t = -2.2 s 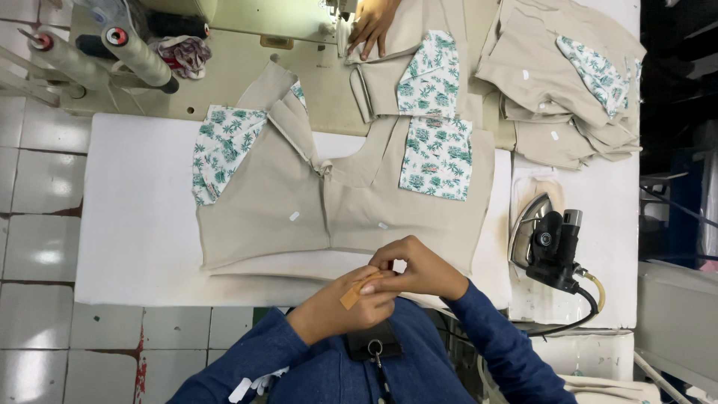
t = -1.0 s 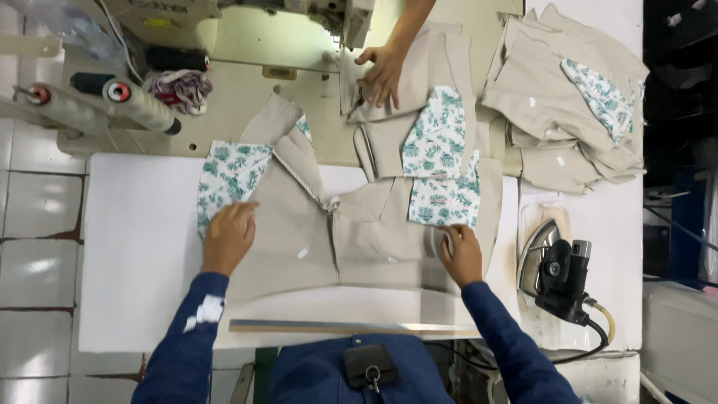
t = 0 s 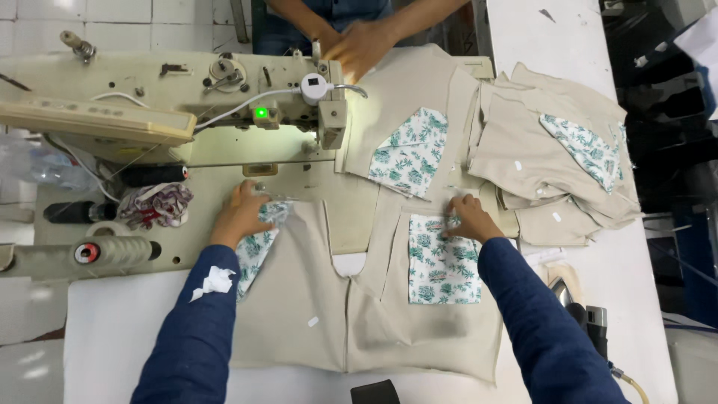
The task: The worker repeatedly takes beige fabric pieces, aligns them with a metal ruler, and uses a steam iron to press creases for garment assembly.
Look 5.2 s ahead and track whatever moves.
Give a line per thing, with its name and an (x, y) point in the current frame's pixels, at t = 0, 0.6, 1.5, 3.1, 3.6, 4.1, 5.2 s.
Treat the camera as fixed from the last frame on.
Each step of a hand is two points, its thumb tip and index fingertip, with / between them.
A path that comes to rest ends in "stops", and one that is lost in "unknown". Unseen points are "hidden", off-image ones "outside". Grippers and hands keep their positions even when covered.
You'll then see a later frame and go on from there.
beige shorts piece with leaf-print pockets: (353, 297) (356, 292) (369, 321) (379, 331) (379, 331) (379, 331) (338, 362)
black and silver steam iron: (578, 323) (578, 323) (578, 323) (554, 358) (490, 327) (514, 342) (572, 330)
left hand: (278, 232)/(274, 209) (282, 269)/(270, 260) outside unknown
right hand: (442, 241)/(448, 216) (427, 214)/(448, 179) outside/(408, 401) (558, 326)/(556, 337) (475, 311)/(489, 311) (505, 316)/(513, 332) outside

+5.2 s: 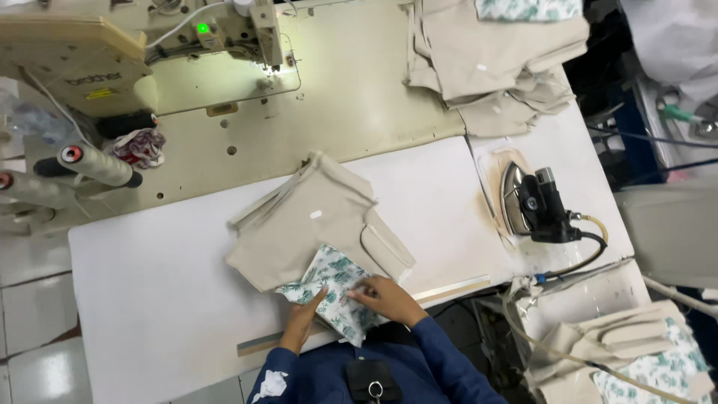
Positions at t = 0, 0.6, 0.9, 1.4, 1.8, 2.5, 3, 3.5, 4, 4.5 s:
beige shorts piece with leaf-print pockets: (320, 247) (390, 269) outside outside (691, 351) hidden hidden hidden hidden hidden
stack of beige fabric pieces: (494, 56) (494, 56) (494, 56) (494, 56) (494, 56) (495, 42) (558, 2) (507, 75) (487, 103) (361, 237)
left hand: (328, 298)/(322, 294) (365, 326)/(363, 314) (338, 311)/(341, 304) (409, 246)/(409, 237) (432, 212)/(428, 197) (430, 210)/(429, 196) (429, 212)/(428, 198) (430, 211)/(429, 197) (428, 220)/(414, 201) (362, 361)/(317, 343)
right hand: (350, 306)/(356, 301) (442, 303)/(443, 289) outside outside (487, 278)/(483, 287) (518, 61)/(523, 81) outside (524, 96)/(542, 129) (522, 116)/(517, 114) (400, 215)/(399, 198)

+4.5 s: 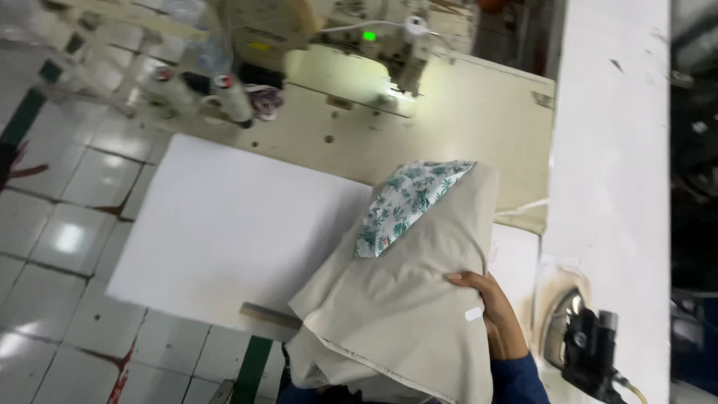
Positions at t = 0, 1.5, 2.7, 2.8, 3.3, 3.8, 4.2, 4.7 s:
stack of beige fabric pieces: (404, 286) hidden hidden hidden hidden hidden (181, 229) (181, 229)
white fabric strip: (522, 209) (486, 226) (279, 228) (249, 225) (271, 240) (291, 140) (285, 130) (285, 130)
beige shorts piece with leaf-print pockets: hidden hidden hidden hidden hidden hidden (192, 227) (207, 229)
right hand: (455, 287)/(459, 271) (440, 238)/(457, 230) (272, 230)/(271, 234) (249, 229)/(244, 232) (284, 255)/(274, 249) (289, 171)/(293, 144) (172, 290)/(178, 299) (308, 245)/(306, 246)

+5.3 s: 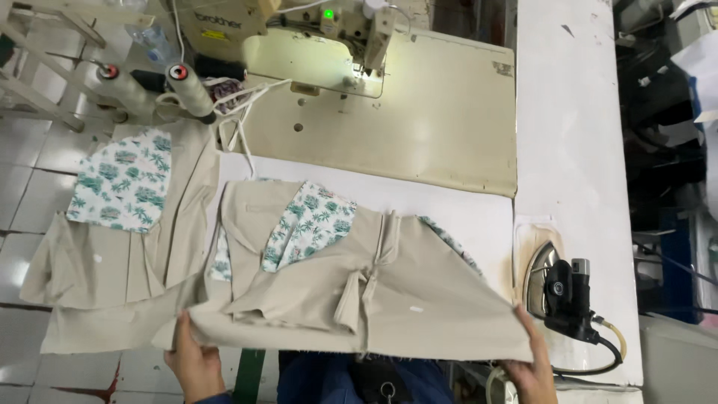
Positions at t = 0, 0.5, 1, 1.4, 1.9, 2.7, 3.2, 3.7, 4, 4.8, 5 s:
long metal ruler: (344, 323) (344, 323) (344, 323) (353, 323) (335, 272) (332, 281) (334, 286) (336, 279) (343, 278) (360, 282) (363, 284)
black and silver steam iron: (559, 292) (559, 292) (559, 292) (559, 292) (559, 292) (559, 292) (559, 297) (503, 324) (476, 323) (430, 313) (419, 313)
beige shorts piece with leaf-print pockets: (353, 281) (372, 169) (352, 227) stops
left hand: (188, 313)/(179, 323) (104, 171)/(79, 202) (201, 291)/(195, 303) (349, 329)/(345, 327) (343, 277)/(335, 261) (451, 309)/(455, 309) (451, 306)/(455, 309) (442, 308)/(441, 306) (408, 300)/(402, 298) (368, 294)/(365, 294) (368, 289)/(366, 293)
right hand: (498, 364)/(516, 312) (650, 194)/(615, 179) (472, 294)/(486, 289) (431, 343)/(433, 337) (465, 313)/(460, 303) (475, 312)/(478, 304) (572, 271)/(562, 293) (490, 334)/(499, 339) (464, 337)/(474, 335) (415, 325)/(428, 327) (403, 324)/(417, 325)

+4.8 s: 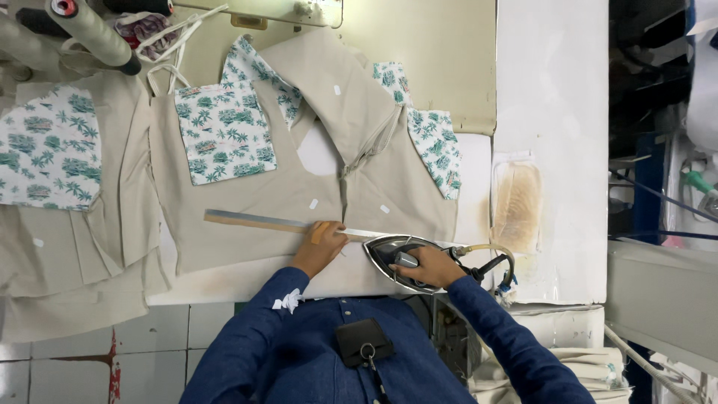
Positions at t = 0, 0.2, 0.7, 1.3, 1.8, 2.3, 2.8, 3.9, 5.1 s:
long metal ruler: (342, 232) (344, 233) (335, 235) (338, 235) (337, 235) (331, 235) (310, 239) (293, 239) (300, 237)
black and silver steam iron: (406, 263) (395, 264) (366, 259) (333, 260) (287, 260) (268, 261) (268, 261) (194, 272) (447, 279)
left hand: (345, 248)/(342, 248) (345, 242)/(343, 246) (311, 253)/(305, 248) (282, 255)/(273, 254) (244, 260)/(235, 260) (218, 256)/(215, 250) (175, 270)/(173, 261) (173, 253)/(178, 254) (303, 238)/(305, 234)
right hand: (392, 275)/(406, 275) (379, 276)/(394, 275) (350, 276)/(369, 272) (313, 277)/(333, 269) (264, 279)/(290, 271) (248, 281)/(276, 273) (251, 280)/(276, 274) (160, 297)/(194, 282) (448, 258)/(450, 285)

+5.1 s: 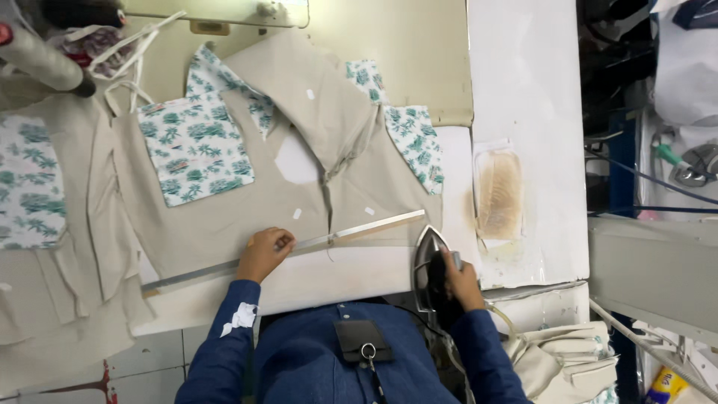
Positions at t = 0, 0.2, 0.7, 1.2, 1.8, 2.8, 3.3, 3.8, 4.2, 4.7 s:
long metal ruler: (289, 248) (289, 247) (310, 288) (324, 285) stops
black and silver steam iron: (440, 275) (486, 267) (501, 214) (509, 214) stops
beige shorts piece with leaf-print pockets: (301, 187) (301, 187) (301, 187) (304, 173) (301, 176) (361, 199) (297, 159) (302, 190) (308, 160) (311, 159)
left hand: (292, 249)/(294, 245) (301, 248)/(300, 248) (335, 301)/(343, 283) (194, 239)/(198, 229) (198, 252)/(205, 245) (370, 143)/(350, 119) (178, 238)/(148, 257) (239, 133)/(200, 113) (189, 224)/(161, 228) (181, 225)/(171, 220)
right hand: (439, 254)/(443, 280) (496, 237)/(491, 265) (511, 179)/(528, 182) (221, 120)/(248, 110) (241, 134)/(237, 125) (405, 263)/(406, 243) (506, 235)/(498, 237) (433, 100)/(431, 78) (428, 197)/(440, 184) (438, 187)/(449, 184)

